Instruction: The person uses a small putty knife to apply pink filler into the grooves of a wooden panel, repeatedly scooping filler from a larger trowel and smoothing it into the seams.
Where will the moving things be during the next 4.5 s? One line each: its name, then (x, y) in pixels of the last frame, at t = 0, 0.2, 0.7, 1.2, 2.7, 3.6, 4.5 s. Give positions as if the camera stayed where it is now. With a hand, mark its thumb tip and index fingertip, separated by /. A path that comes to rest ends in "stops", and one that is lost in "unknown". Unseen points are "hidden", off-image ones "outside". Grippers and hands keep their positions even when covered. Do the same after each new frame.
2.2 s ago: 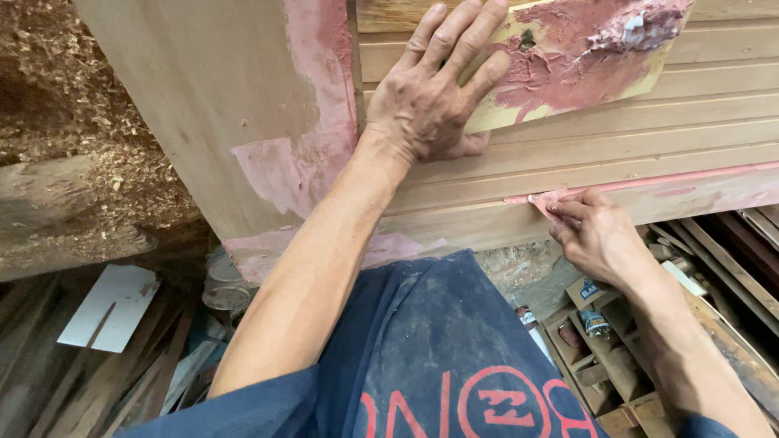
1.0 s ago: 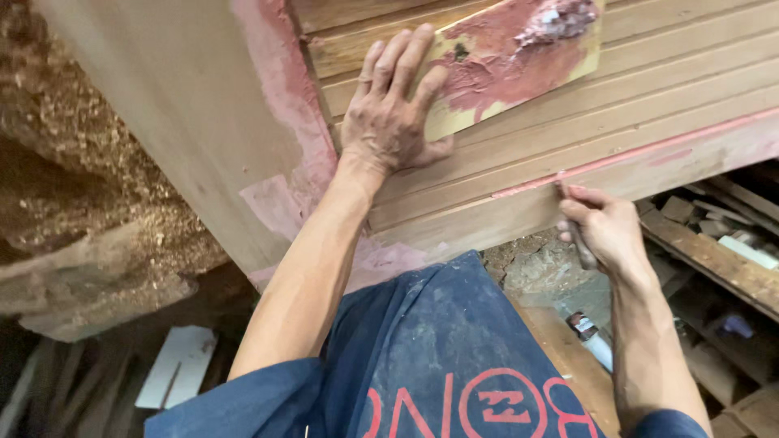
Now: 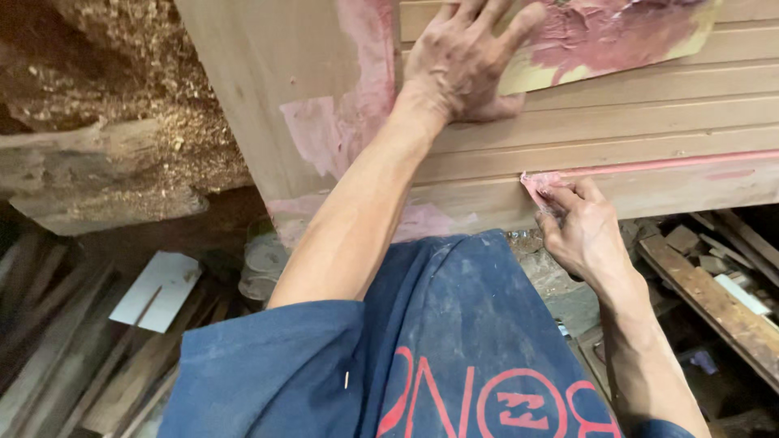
small putty knife: (545, 197) (544, 192) (616, 196) (625, 183) (580, 124) (583, 173) (645, 180)
left hand: (514, 91)/(534, 6) (514, 92)/(540, 1) (515, 101)/(538, 11) (510, 92)/(532, 1) (520, 98)/(542, 24) (496, 90)/(521, 11) (494, 90)/(522, 13)
right hand: (543, 212)/(546, 189) (540, 209)/(541, 188) (626, 212)/(598, 187) (550, 214)/(526, 176) (574, 134)/(577, 105) (582, 198)/(584, 170) (639, 194)/(642, 177)

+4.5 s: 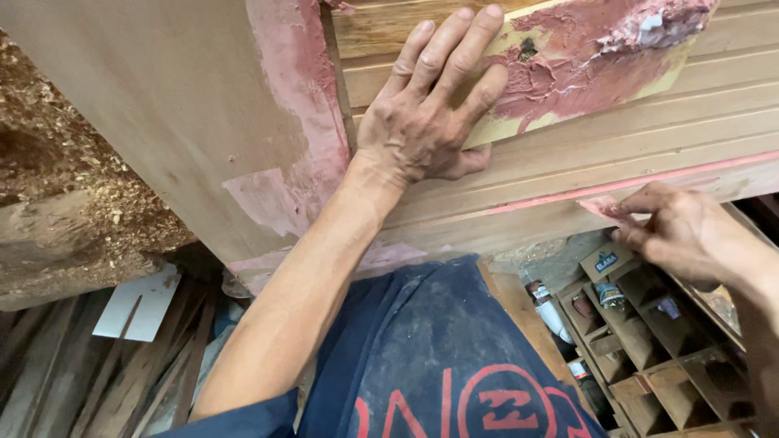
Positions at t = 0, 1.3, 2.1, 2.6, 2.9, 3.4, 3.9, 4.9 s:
small putty knife: (618, 219) (566, 225) (699, 187) (598, 233) (489, 242) (534, 132) (632, 95) (513, 223)
left hand: (462, 145)/(490, 74) (466, 145)/(487, 70) (461, 149)/(488, 80) (466, 149)/(478, 89) (490, 138)/(512, 82) (511, 148)/(526, 85) (491, 150)/(501, 88) (486, 137)/(487, 62)
right hand: (613, 235)/(616, 213) (596, 245)/(565, 218) (689, 213)/(651, 204) (603, 213)/(605, 197) (490, 228)/(495, 212) (510, 153)/(519, 125) (623, 122)/(639, 90) (517, 247)/(510, 216)

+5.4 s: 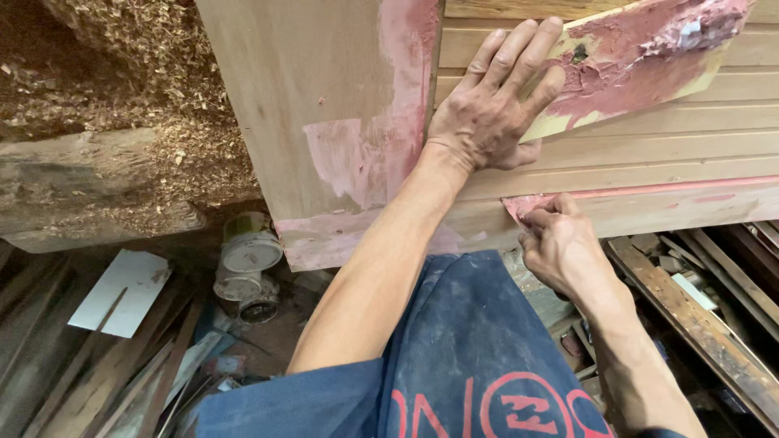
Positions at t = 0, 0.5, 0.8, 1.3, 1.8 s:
small putty knife: (528, 212) (599, 237) (562, 212) (553, 212) (587, 219)
right hand: (531, 233)/(524, 213) (561, 235)/(548, 220) (566, 225)/(569, 200) (553, 236)/(548, 214) (570, 219)/(559, 212)

